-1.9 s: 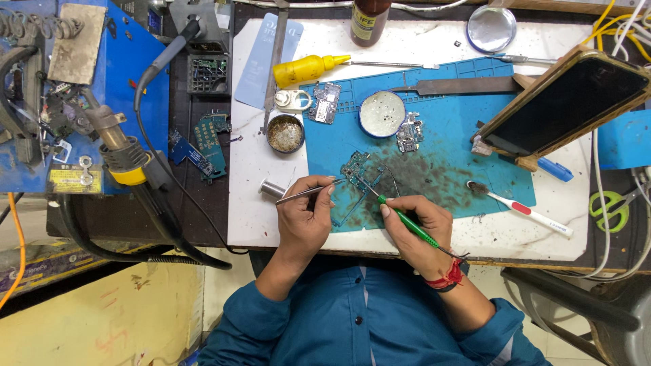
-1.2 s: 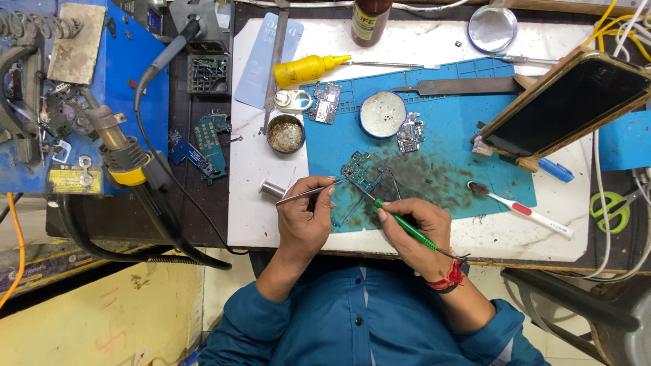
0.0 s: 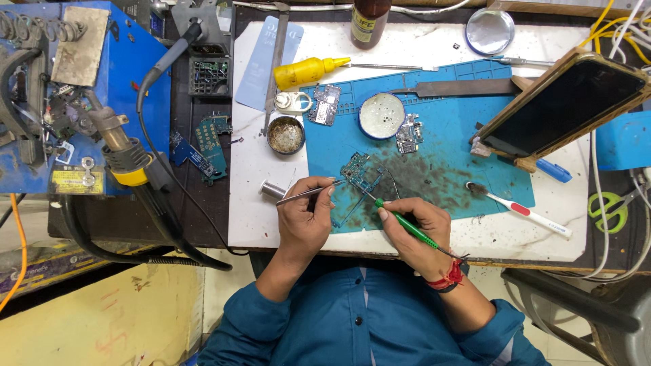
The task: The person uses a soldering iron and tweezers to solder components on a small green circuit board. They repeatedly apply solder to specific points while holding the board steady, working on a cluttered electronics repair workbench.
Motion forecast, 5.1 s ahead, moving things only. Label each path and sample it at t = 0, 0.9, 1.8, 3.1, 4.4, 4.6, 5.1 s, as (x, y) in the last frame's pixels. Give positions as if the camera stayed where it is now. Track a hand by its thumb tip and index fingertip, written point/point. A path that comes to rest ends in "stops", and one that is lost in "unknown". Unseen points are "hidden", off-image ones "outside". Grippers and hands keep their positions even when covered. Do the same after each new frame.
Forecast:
green-handled soldering iron: (396, 216) (396, 214) (388, 196) (401, 204) (399, 230) stops
right hand: (384, 212)/(387, 206) (384, 210)/(388, 203) (383, 200)/(374, 180) (382, 214)/(398, 181) (387, 221)/(393, 219) stops

